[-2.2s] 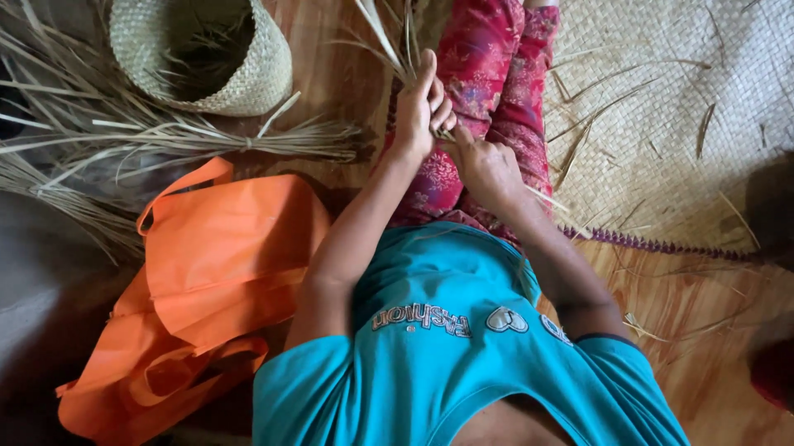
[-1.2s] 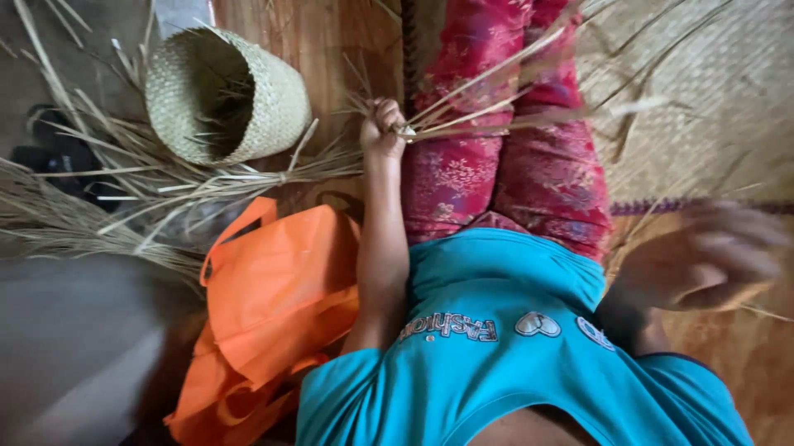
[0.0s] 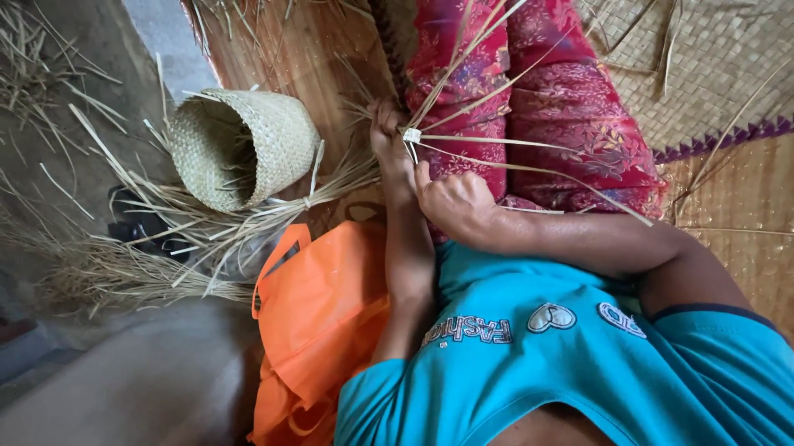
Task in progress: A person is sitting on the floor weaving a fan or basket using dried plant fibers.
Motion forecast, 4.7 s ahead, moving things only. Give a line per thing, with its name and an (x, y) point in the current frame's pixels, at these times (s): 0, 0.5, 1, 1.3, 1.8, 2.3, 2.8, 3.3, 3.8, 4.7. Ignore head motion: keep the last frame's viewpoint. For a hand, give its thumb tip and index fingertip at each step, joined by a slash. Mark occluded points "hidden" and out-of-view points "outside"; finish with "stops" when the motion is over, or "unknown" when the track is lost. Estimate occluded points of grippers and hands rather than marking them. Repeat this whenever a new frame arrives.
partly woven bundle of dried fiber strips: (412, 135) (411, 144) (411, 148) (411, 147) (408, 150) (409, 154) (411, 154) (421, 149) (424, 140) (396, 146)
left hand: (368, 103)/(368, 110) (366, 102)/(366, 107) (364, 101)/(362, 105) (356, 102)/(360, 105) (362, 110)/(359, 116) (362, 112)/(360, 117) (363, 111)/(359, 113) (346, 110)/(351, 106) (399, 117)/(419, 112) (356, 126)/(380, 140)
right hand: (435, 190)/(425, 158) (442, 189)/(447, 180) (453, 205)/(443, 197) (414, 152)/(399, 119) (442, 191)/(428, 162) (441, 191)/(425, 166) (443, 194)/(427, 170) (439, 154)/(434, 132) (441, 147)/(445, 130) (419, 195)/(410, 179)

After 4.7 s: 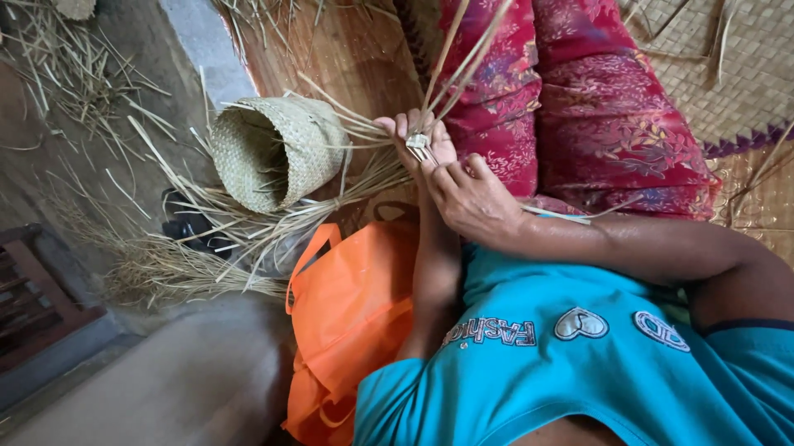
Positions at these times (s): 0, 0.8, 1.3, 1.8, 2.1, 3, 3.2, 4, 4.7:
partly woven bundle of dried fiber strips: (418, 142) (415, 144) (417, 143) (459, 131) (461, 129) (479, 120) (479, 122) (468, 126) (463, 127)
left hand: (379, 123)/(403, 136) (378, 131)/(403, 139) (380, 127)/(403, 137) (439, 100)/(451, 105) (454, 86)/(467, 99) (429, 123)/(402, 120) (460, 136)/(455, 135) (467, 127)/(459, 128) (462, 132)/(456, 135)
right hand: (441, 191)/(431, 175) (438, 182)/(430, 154) (463, 180)/(444, 153) (479, 151)/(443, 111) (490, 141)/(454, 96) (489, 138)/(503, 126) (491, 142)/(505, 131) (583, 179)/(572, 152) (701, 65)/(703, 62)

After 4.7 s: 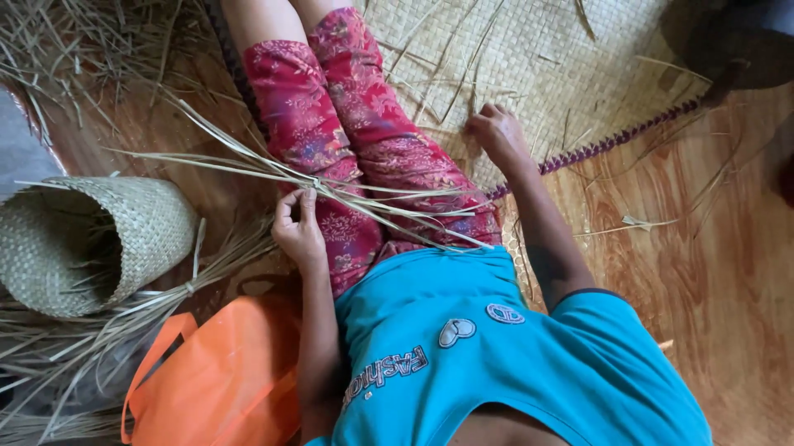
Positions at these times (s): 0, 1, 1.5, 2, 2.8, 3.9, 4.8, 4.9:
partly woven bundle of dried fiber strips: (313, 185) (310, 186) (299, 189) (288, 196) (293, 191) (303, 190) (304, 176) (304, 177)
left hand: (313, 190)/(307, 193) (305, 195)/(301, 194) (303, 193)/(297, 194) (270, 209)/(267, 208) (295, 200)/(292, 203) (297, 198)/(295, 198) (309, 184)/(304, 184) (308, 186)/(303, 187)
right hand: (464, 131)/(465, 129) (465, 23)/(468, 23) (305, 185)/(300, 179) (307, 190)/(303, 181) (295, 184)/(290, 183) (364, 28)/(364, 30) (298, 173)/(305, 164) (301, 170)/(306, 159)

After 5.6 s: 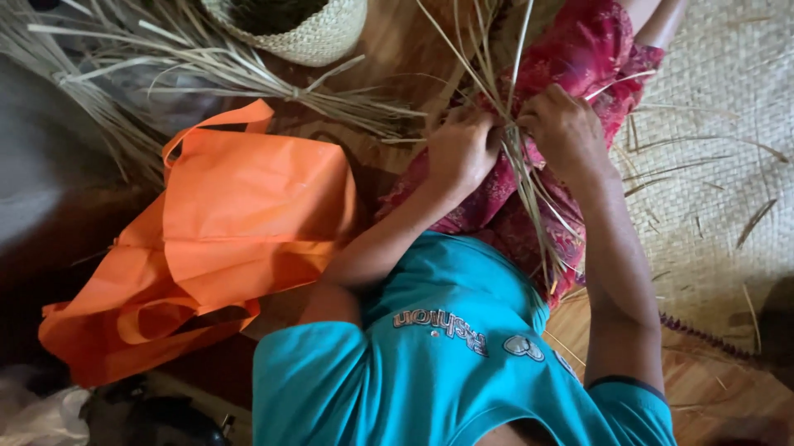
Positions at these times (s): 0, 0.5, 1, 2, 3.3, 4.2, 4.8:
right hand: (525, 112)/(531, 116) (522, 118)/(532, 122) (506, 118)/(508, 116) (510, 143)/(511, 138) (511, 146)/(516, 134) (501, 114)/(503, 109) (507, 154)/(516, 148)

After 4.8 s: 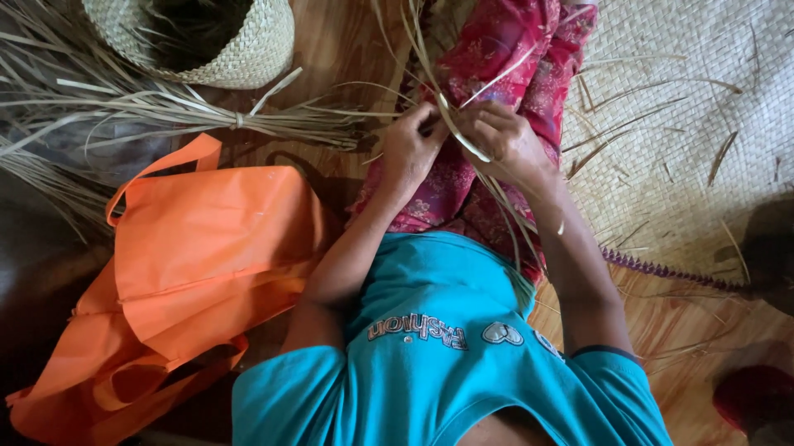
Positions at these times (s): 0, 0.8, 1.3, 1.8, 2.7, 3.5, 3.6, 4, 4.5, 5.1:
partly woven bundle of dried fiber strips: (449, 118) (452, 120) (456, 118) (454, 117) (456, 119) (468, 117) (468, 116) (468, 117) stops
left hand: (453, 122)/(446, 118) (452, 120)/(444, 119) (456, 121)/(448, 120) (452, 121)/(448, 113) (462, 120)/(452, 122) (460, 88)/(458, 112) (459, 96)/(457, 111) (455, 105)/(458, 102) (461, 130)/(448, 130) (459, 126)/(447, 123)
right hand: (457, 138)/(464, 132) (631, 157)/(583, 180) (465, 137)/(470, 130) (477, 81)/(464, 74) (456, 135)/(470, 109) (466, 130)/(463, 142) (466, 126)/(465, 138) (468, 131)/(463, 144) (461, 131)/(461, 140) (460, 143)/(462, 140)

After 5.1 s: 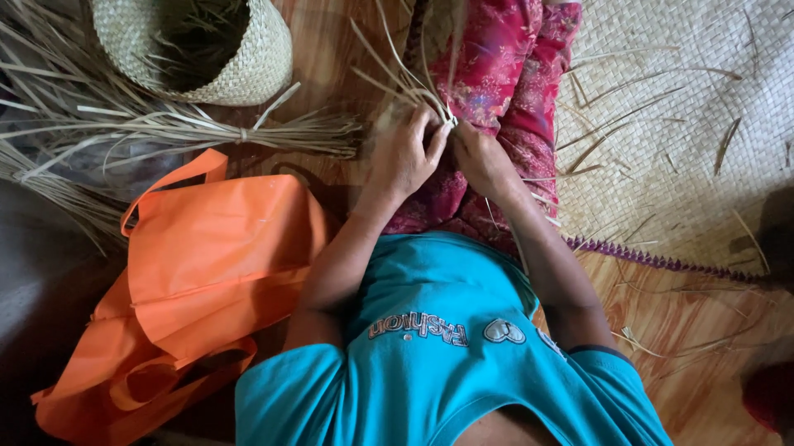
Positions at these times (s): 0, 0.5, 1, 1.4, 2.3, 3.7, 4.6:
left hand: (448, 128)/(436, 126) (449, 122)/(438, 110) (444, 130)/(438, 127) (453, 126)/(452, 118) (440, 128)/(450, 120) (443, 130)/(451, 127) (438, 106)/(444, 89)

